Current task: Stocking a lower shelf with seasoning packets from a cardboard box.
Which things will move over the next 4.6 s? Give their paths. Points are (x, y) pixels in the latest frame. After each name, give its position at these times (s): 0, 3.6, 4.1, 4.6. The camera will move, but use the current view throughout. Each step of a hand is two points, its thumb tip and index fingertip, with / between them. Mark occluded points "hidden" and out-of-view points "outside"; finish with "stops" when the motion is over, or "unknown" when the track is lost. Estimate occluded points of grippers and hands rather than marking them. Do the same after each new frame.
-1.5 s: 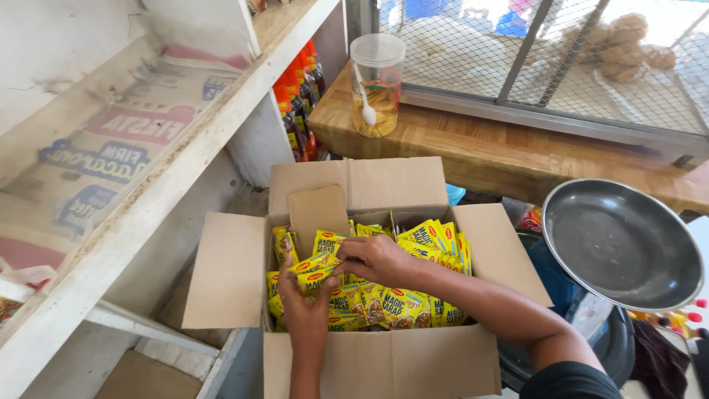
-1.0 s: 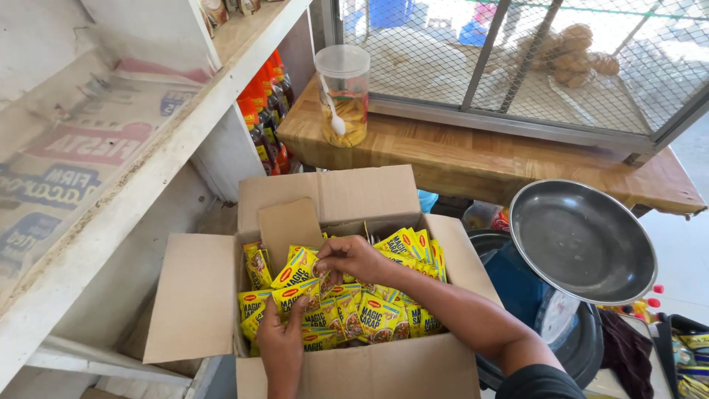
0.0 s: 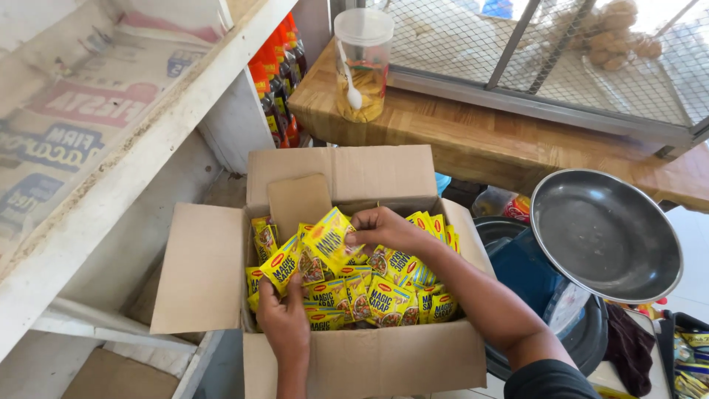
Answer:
yellow Magic Sarap packet: (284, 265) outside outside outside
yellow Magic Sarap packet: (333, 238) (336, 299) (330, 283) (290, 358)
left hand: (292, 276)/(285, 271) outside/(269, 398) outside/(256, 394) outside
right hand: (347, 237)/(356, 242) (351, 292)/(337, 286) (345, 285)/(319, 260) (287, 346)/(275, 339)

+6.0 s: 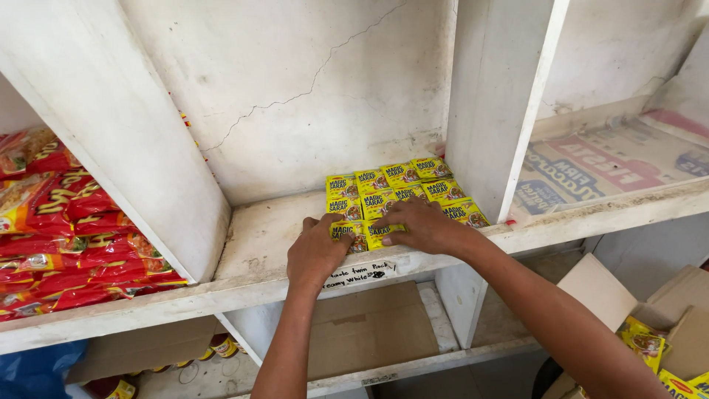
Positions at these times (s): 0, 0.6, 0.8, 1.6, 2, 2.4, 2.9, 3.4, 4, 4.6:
yellow Magic Sarap packet: (382, 233) (384, 231) (397, 230) stops
yellow Magic Sarap packet: hidden hidden hidden hidden hidden hidden (625, 374) outside outside outside
yellow Magic Sarap packet: hidden hidden hidden hidden hidden hidden (652, 380) outside outside outside
left hand: (352, 236)/(338, 219) (352, 235)/(335, 226) (349, 231)/(334, 225) (336, 280)/(331, 273) (569, 398)/(559, 378) outside/(585, 375) outside/(586, 376) outside/(636, 381) outside outside
right hand: (386, 244)/(378, 227) (391, 232)/(383, 220) (414, 225)/(408, 211) outside outside (617, 380)/(632, 358) (653, 387)/(666, 358) outside outside outside

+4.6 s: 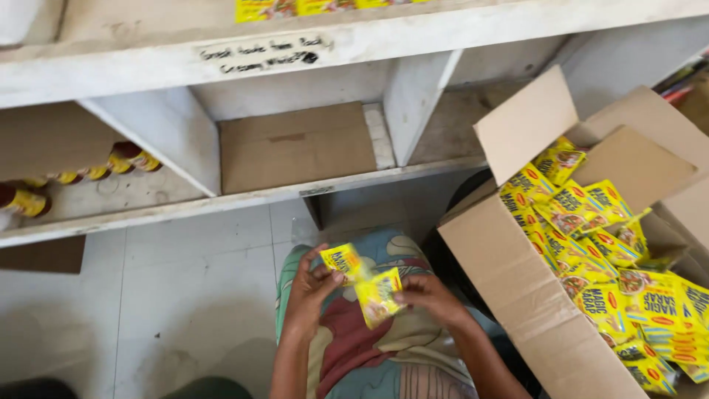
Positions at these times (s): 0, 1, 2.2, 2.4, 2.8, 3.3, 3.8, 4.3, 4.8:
yellow Magic Sarap packet: (345, 263) (357, 272) (347, 203) (340, 177) outside outside outside outside outside
yellow Magic Sarap packet: (379, 295) (393, 274) hidden hidden hidden (473, 54) outside outside outside
left hand: (339, 269)/(326, 249) (352, 282)/(349, 282) (336, 214)/(329, 187) (326, 188)/(315, 160) outside outside outside outside outside
right hand: (404, 296)/(403, 297) (406, 274)/(401, 270) unknown

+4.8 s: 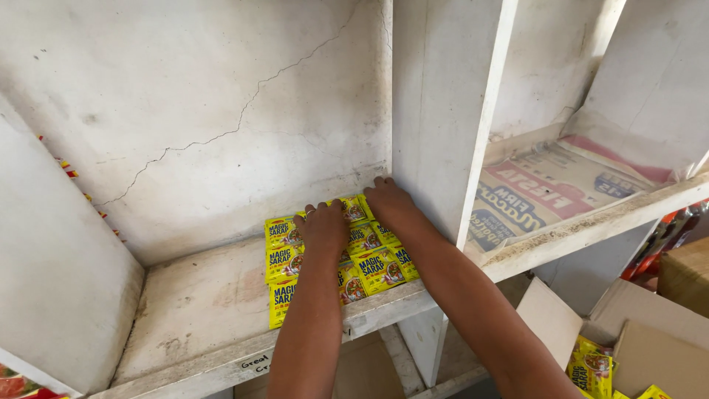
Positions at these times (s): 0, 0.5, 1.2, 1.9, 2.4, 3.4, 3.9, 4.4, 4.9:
left hand: (343, 219)/(339, 212) (348, 227)/(340, 211) (326, 213)/(333, 206) (336, 219)/(345, 211) (331, 212)/(341, 200) (461, 394)/(483, 398) outside outside/(587, 397) outside
right hand: (377, 206)/(371, 199) (379, 203)/(372, 200) (378, 208)/(371, 206) (376, 203)/(374, 204) (380, 183)/(378, 184) outside outside outside outside

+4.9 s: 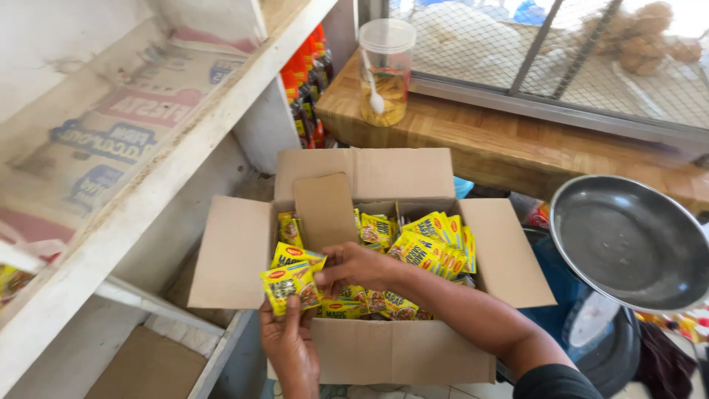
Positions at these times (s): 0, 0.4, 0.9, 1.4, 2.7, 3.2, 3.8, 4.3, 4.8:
yellow Magic Sarap packet: (290, 286) (293, 287) (307, 337) (298, 361) (295, 353) (284, 363) outside outside outside
yellow Magic Sarap packet: (297, 259) (315, 245) (336, 255) (339, 281) (332, 276) (320, 287) (305, 294) outside outside
left hand: (291, 299)/(280, 288) (294, 298)/(286, 291) (299, 350)/(279, 315) (291, 375)/(272, 343) (309, 363)/(288, 349) (298, 371)/(283, 359) outside outside outside
right hand: (320, 283)/(314, 276) (326, 249)/(317, 247) (345, 244)/(334, 231) (341, 272)/(328, 256) (338, 278)/(321, 259) (331, 301)/(313, 291) (306, 301)/(288, 287) outside outside

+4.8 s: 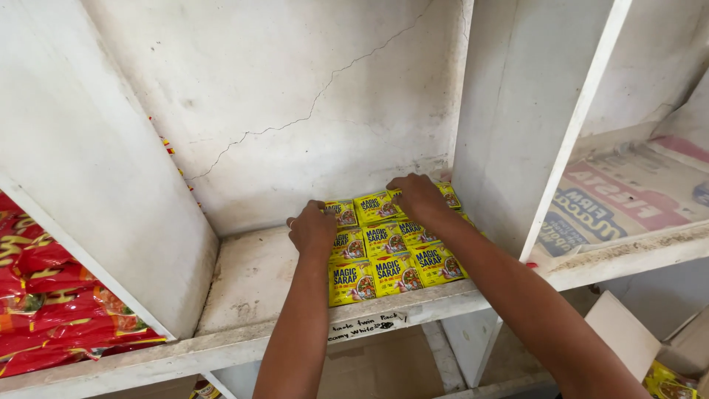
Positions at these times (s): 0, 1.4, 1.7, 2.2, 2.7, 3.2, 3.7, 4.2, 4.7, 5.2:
left hand: (331, 213)/(321, 207) (338, 219)/(330, 207) (326, 214)/(326, 208) (320, 214)/(323, 208) (321, 215)/(324, 209) (396, 265)/(419, 256) outside outside outside outside
right hand: (392, 202)/(390, 188) (377, 217)/(365, 209) (382, 209)/(377, 194) (376, 205)/(372, 194) (497, 356)/(472, 342) outside outside outside outside outside

